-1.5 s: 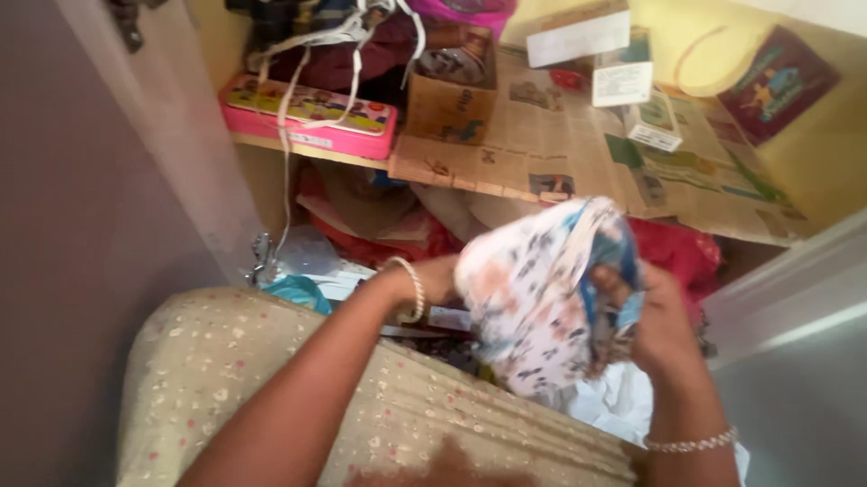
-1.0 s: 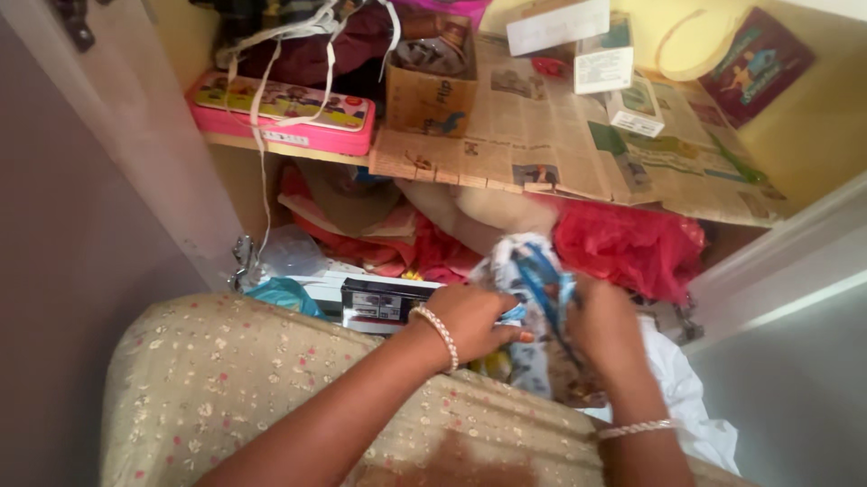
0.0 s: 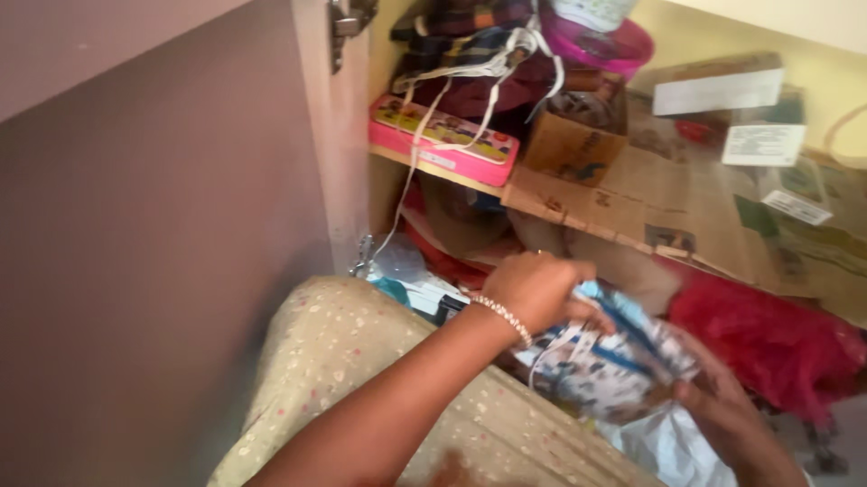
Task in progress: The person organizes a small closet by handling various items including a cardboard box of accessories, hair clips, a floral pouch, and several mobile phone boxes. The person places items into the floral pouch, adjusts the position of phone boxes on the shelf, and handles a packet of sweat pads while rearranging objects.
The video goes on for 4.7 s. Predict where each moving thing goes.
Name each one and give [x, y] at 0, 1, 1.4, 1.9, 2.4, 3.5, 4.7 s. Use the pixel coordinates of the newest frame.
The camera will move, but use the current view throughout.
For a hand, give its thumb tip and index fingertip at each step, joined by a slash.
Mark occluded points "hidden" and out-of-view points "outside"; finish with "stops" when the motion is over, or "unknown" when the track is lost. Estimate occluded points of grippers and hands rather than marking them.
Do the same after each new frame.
white floral pouch: [610, 358] [701, 120] [729, 92] [645, 88] [651, 81] [611, 86] [611, 86]
left hand: [605, 329]/[578, 292] [579, 86]/[622, 108] [615, 91]/[626, 46] [590, 56]/[607, 28] [611, 73]/[623, 60] [686, 257]/[688, 201] [688, 264]/[690, 211]
right hand: [675, 373]/[647, 336] [771, 167]/[759, 154] [764, 103]/[746, 94] [671, 102]/[644, 77] [642, 86]/[624, 77] outside outside

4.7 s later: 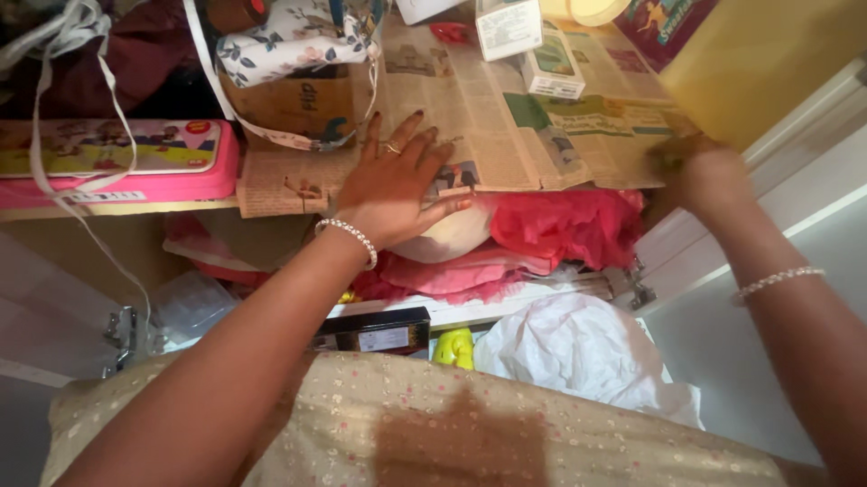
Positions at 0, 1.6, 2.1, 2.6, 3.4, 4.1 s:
small green wrapper: [667, 160] outside outside hidden hidden hidden
left hand: [464, 205]/[447, 143] outside outside unknown
right hand: [652, 200]/[656, 152] outside/[406, 411] [429, 449]/[395, 366] [449, 454]/[405, 392] [683, 19]/outside [629, 28]/[638, 9]

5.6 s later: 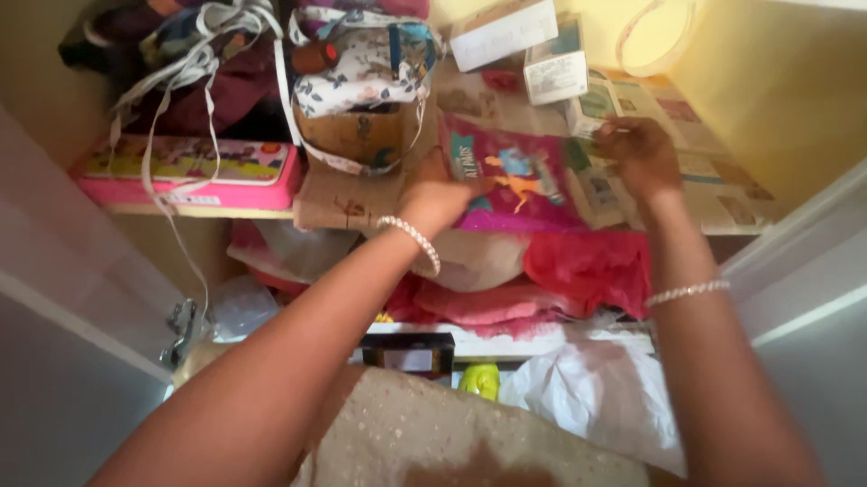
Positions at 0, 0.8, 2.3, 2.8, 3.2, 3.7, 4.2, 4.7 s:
purple sweat pads packet: [515, 179] [509, 166] [529, 170] [506, 181] [450, 159] [457, 166] [430, 176] [450, 217]
pale floral headband: [657, 37] [657, 37] [630, 41] [600, 66] [553, 183] [514, 344] [522, 335] [584, 122]
left hand: [495, 185]/[467, 163] [476, 180]/[439, 138] [490, 185]/[458, 141] [473, 193]/[438, 152] [447, 163]/[438, 157] [421, 166]/[402, 153] [373, 165]/[356, 104] [387, 186]/[387, 151]
right hand: [607, 137]/[608, 126] [600, 91]/[611, 82] [613, 66]/[626, 63] [605, 75]/[610, 63] [573, 207]/[580, 181] [553, 317]/[533, 293] [552, 273]/[521, 259] [602, 98]/[629, 34]

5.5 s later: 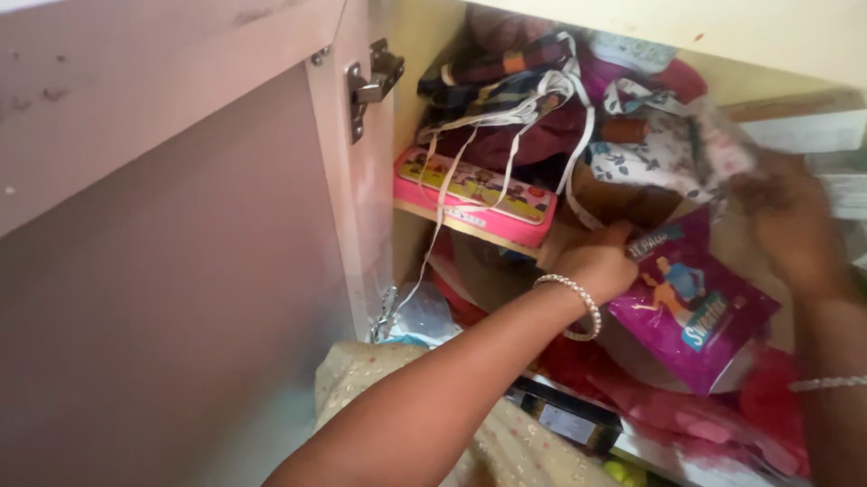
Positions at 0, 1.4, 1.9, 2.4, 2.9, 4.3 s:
purple sweat pads packet: [688, 298] [724, 343] [777, 314] [730, 331] [736, 351] [771, 290]
pale floral headband: [715, 142] [655, 114] stops
left hand: [633, 259]/[633, 238] [670, 290]/[672, 270] [691, 281]/[673, 280] [690, 334]/[692, 323] [707, 342]/[699, 303] [799, 325]/[742, 295]
right hand: [740, 176]/[739, 145] [742, 359]/[741, 330] [787, 341]/[785, 327] outside [844, 271]/outside outside

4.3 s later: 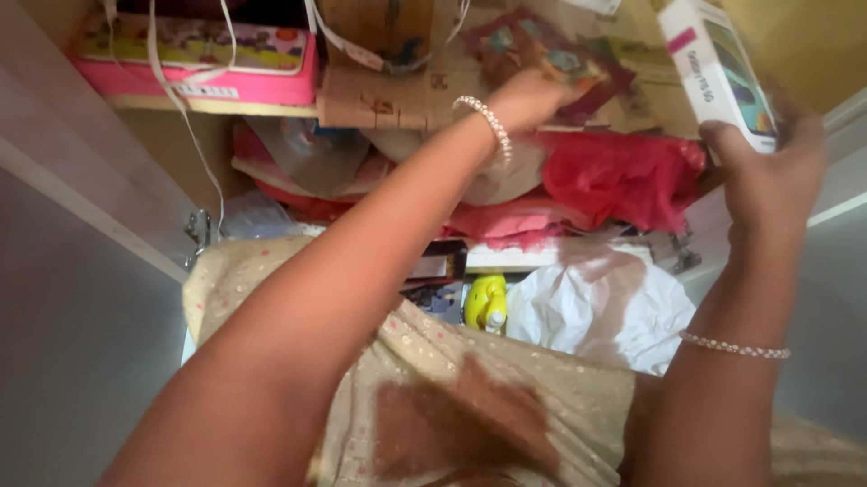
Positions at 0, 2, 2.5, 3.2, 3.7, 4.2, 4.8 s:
Samsung Galaxy phone box: [718, 74] [458, 158] [394, 87] [400, 82] [449, 168] [442, 174] [422, 178]
maroon and cream cloth: hidden [448, 408] [439, 359] [421, 266] [456, 112] [411, 99] [425, 93]
left hand: [588, 92]/[544, 80] [422, 112]/[417, 115] [402, 77]/[395, 75] [402, 69]/[403, 58] [418, 130]/[421, 141] [415, 95]/[466, 107] [413, 99]/[470, 110]
right hand: [710, 125]/[768, 94] [456, 460]/[466, 455] [365, 370]/[370, 362] [452, 228]/[440, 226] [506, 115]/[509, 92] [419, 140]/[450, 106] [415, 133]/[431, 56]

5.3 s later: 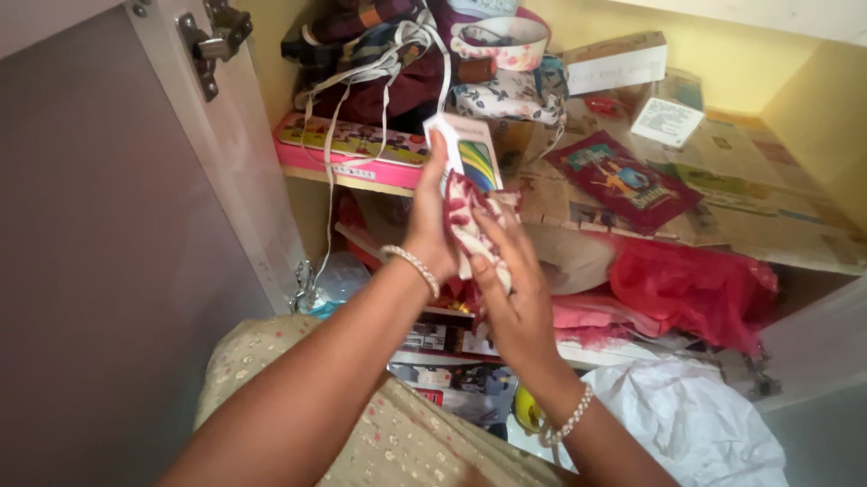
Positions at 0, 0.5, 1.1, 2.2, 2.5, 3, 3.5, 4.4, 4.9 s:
Samsung Galaxy phone box: [466, 176] [554, 268] [547, 228] [495, 212] [450, 175] [650, 137] [617, 153] stops
maroon and cream cloth: [478, 223] [604, 196] [603, 222] [544, 239] [505, 252] [689, 199] [681, 177] [677, 90] [799, 182]
white phone box with label: [668, 114] [668, 114] [668, 114] [668, 114] [668, 114] [668, 114] [668, 114] [649, 91] [734, 92]
left hand: [443, 143]/[499, 160] [538, 197]/[581, 225] [550, 204]/[502, 172] [491, 157]/[518, 171] [443, 118]/[458, 132] [578, 236]/[585, 240] [592, 261]/[595, 257] [578, 232]/[575, 226] [600, 229]/[600, 228]
right hand: [485, 252]/[484, 208] [613, 199]/[599, 184] [561, 218]/[587, 189] [539, 251]/[539, 229] [482, 284]/[512, 230] [707, 169]/[716, 160] [675, 157]/[685, 155] [655, 86]/[727, 84] [826, 142]/[803, 156]

